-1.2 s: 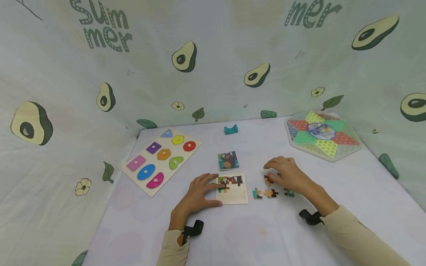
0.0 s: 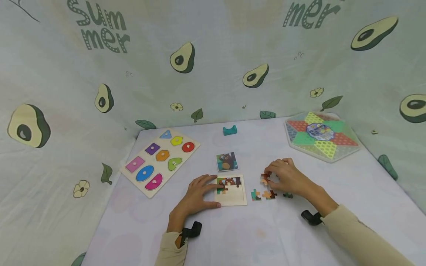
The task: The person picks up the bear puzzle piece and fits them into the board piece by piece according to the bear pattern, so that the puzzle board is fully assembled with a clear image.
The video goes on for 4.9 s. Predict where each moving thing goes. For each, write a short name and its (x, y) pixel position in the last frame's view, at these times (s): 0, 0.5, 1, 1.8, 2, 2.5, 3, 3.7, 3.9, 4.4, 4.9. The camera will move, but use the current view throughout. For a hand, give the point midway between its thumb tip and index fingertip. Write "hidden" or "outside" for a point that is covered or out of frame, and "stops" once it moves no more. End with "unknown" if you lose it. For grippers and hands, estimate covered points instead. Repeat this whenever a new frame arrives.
brown and orange bear torso puzzle piece: (265, 179) (262, 179) (258, 180) (247, 183) (243, 184) (237, 186) (231, 187) (227, 187) stops
right hand: (270, 180) (267, 182) (263, 184) (250, 185) (247, 187) (241, 189) (233, 190) (230, 192) stops

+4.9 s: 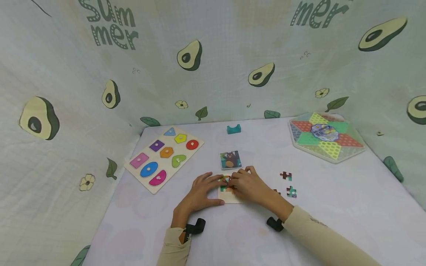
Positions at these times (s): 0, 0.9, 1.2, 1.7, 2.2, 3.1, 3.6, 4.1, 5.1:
dark brown and teal edge puzzle piece: (286, 176) (286, 176) (286, 176) (287, 175) (286, 175) (271, 173) (263, 176) (255, 179) (244, 183)
right hand: (232, 191) (265, 179) (282, 173) (291, 178) (292, 179) (278, 178) (269, 180) (261, 183) (248, 188)

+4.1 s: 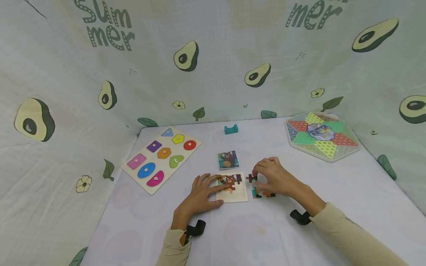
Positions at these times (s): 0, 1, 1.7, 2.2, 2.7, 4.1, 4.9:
dark brown and teal edge puzzle piece: (252, 178) (241, 182) (238, 184) stops
teal and orange corner puzzle piece: (256, 194) (256, 194) (256, 194) (256, 194) (256, 194) (248, 189) (239, 188)
left hand: (227, 196) (227, 196) (227, 196) (228, 196) (236, 195) (227, 196) (227, 196)
right hand: (258, 182) (245, 187) (241, 188) (243, 190) (257, 188) (253, 193) (242, 192)

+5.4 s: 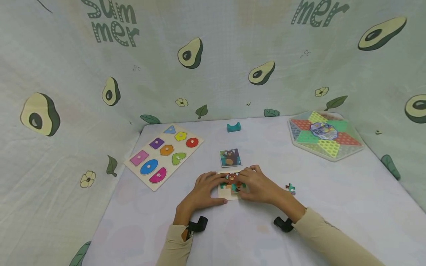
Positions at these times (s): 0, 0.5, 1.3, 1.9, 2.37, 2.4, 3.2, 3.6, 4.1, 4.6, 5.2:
teal and orange corner puzzle piece: (236, 188) (231, 190) (226, 190) (223, 190) (224, 189) stops
right hand: (238, 191) (234, 193) (230, 195) (226, 197) (228, 195) (228, 195) (239, 188) (262, 185) (273, 191) (275, 191) (271, 189)

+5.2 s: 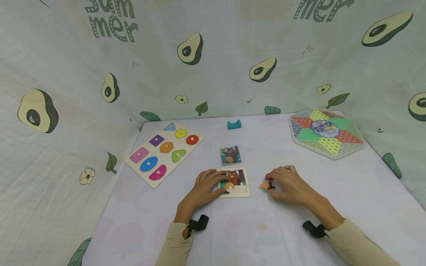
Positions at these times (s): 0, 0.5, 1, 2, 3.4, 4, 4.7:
orange and brown bear belly puzzle piece: (267, 185) (257, 185) (247, 187) (236, 188) stops
right hand: (271, 188) (260, 188) (249, 189) (239, 190) (238, 191) (272, 186) (293, 189)

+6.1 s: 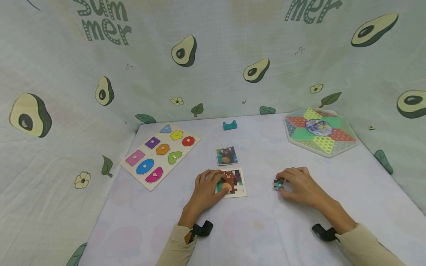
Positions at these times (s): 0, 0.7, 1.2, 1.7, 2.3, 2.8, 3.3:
teal and green corner puzzle piece: (278, 184) (266, 185) (257, 185) (251, 186) (242, 185) (240, 186) (239, 188)
right hand: (282, 186) (270, 188) (261, 188) (255, 189) (244, 187) (242, 189) (240, 192)

